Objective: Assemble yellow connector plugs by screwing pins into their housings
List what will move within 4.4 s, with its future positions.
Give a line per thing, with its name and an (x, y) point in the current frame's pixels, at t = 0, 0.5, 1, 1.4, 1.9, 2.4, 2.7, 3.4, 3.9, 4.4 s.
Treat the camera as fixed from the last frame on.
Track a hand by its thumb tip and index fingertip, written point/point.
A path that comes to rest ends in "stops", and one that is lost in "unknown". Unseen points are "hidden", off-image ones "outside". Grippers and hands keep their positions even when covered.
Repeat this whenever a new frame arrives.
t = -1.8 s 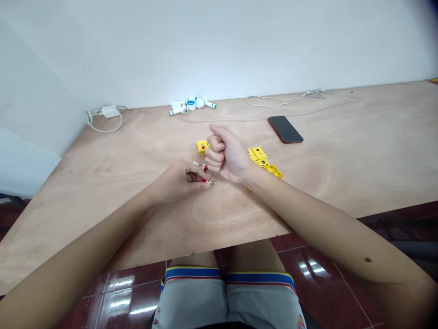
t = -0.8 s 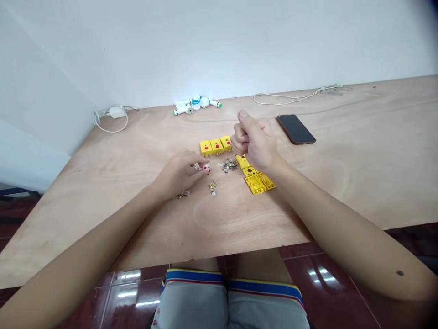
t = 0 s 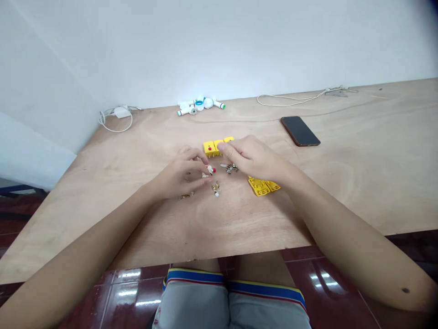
small brass contact piece: (216, 189) (216, 189) (216, 189) (215, 189) (215, 190) (197, 191) (196, 192) (193, 193) (190, 194) (189, 194)
left hand: (210, 178)/(212, 176) (210, 183)/(213, 182) (213, 190)/(216, 194) (208, 188)/(212, 187) (205, 185)/(206, 185) (188, 190)/(195, 191) (183, 190)/(189, 190) (187, 194)/(186, 190) (182, 195)/(189, 191) (196, 199)/(203, 199)
right hand: (216, 147)/(237, 165) (226, 182)/(222, 186) (221, 184)/(219, 192) (222, 183)/(218, 188) (215, 189)/(217, 192) (202, 192)/(204, 192) (189, 194)/(196, 191) (193, 187)/(196, 187) (199, 189)/(198, 189) (218, 204)/(220, 192)

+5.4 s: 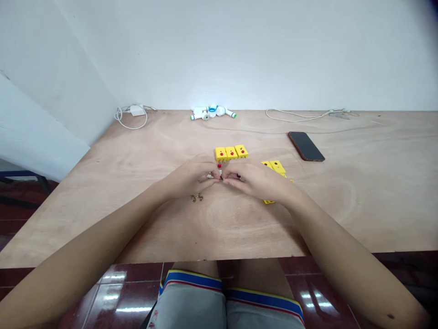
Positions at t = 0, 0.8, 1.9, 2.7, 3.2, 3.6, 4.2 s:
small red-handled screwdriver: (236, 176) hidden hidden (237, 175) (235, 176) (236, 172) (249, 154)
left hand: (218, 180)/(217, 183) (207, 165)/(214, 167) (198, 165)/(204, 168) (208, 178)/(214, 180) (207, 176)/(214, 175) (195, 173)/(204, 172) (214, 158)/(227, 160)
right hand: (225, 180)/(226, 184) (229, 169)/(221, 172) (228, 175)/(225, 180) (226, 175)/(222, 180) (223, 186)/(226, 178) (223, 175)/(234, 176) (240, 155)/(234, 157)

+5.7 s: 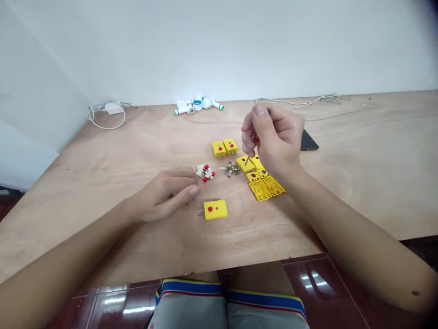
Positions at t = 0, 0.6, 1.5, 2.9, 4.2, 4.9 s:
small red-handled screwdriver: (252, 149) (264, 149) (254, 152) (257, 138) (225, 177) (225, 177)
left hand: (199, 192)/(190, 205) (200, 190)/(200, 199) (207, 198)/(202, 207) (214, 227)/(211, 206) (214, 211)/(211, 198) (214, 212)/(213, 198)
right hand: (253, 105)/(244, 132) (271, 103)/(253, 120) (246, 165)/(249, 164) (261, 100)/(249, 131) (216, 163)/(220, 177) (215, 163)/(226, 178)

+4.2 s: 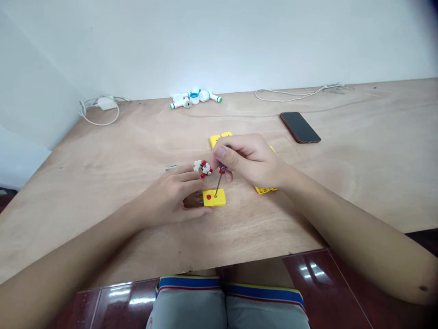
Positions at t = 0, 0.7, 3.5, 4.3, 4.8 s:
small red-handled screwdriver: (222, 173) (222, 173) hidden (217, 187) (221, 182)

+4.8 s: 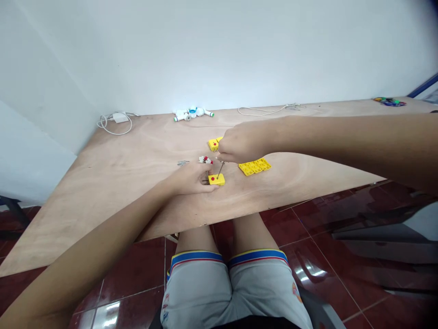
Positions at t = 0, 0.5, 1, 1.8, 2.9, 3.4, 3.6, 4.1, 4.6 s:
small red-handled screwdriver: (222, 165) (219, 169) (219, 164) (221, 166) (240, 140) (223, 127) (221, 152) (222, 159) (224, 147)
left hand: (217, 188)/(207, 181) (216, 188)/(206, 181) (218, 188)/(206, 181) (218, 187)/(206, 180) (219, 185)/(210, 179) (219, 184)/(214, 178) (219, 184)/(214, 179) (218, 183)/(216, 177) (220, 185)/(212, 178)
right hand: (220, 158)/(235, 161) (217, 162)/(230, 164) (222, 164)/(226, 168) (220, 159)/(217, 163) (228, 146)/(231, 150) (218, 131)/(223, 138) (217, 155)/(221, 159) (218, 162)/(217, 166) (219, 150)/(223, 156)

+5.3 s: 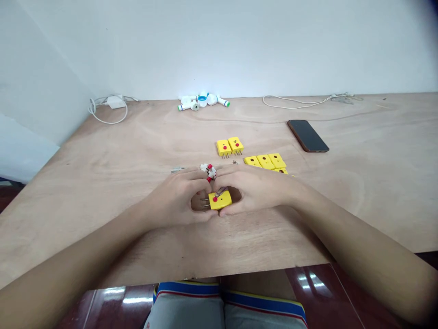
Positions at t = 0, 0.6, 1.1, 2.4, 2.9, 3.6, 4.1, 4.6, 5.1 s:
small red-handled screwdriver: (221, 192) (220, 193) (219, 194) (296, 145) (289, 155) (277, 172) (270, 176) (262, 167) (250, 152)
yellow plug cover: (220, 199) (220, 199) (220, 199) (291, 154) (291, 158) hidden hidden (279, 160) hidden
left hand: (217, 210)/(211, 199) (211, 209)/(213, 199) (210, 209)/(208, 201) (210, 209)/(203, 203) (211, 210)/(204, 202) (209, 209)/(202, 203) (211, 209)/(203, 203) (213, 210)/(200, 203) (219, 217)/(219, 197)
right hand: (219, 216)/(219, 200) (219, 210)/(220, 202) (220, 209)/(219, 202) (281, 157)/(288, 151) (286, 157)/(290, 154) (280, 198)/(289, 176) (267, 200)/(278, 186) (257, 123)/(263, 145) (258, 127)/(249, 146)

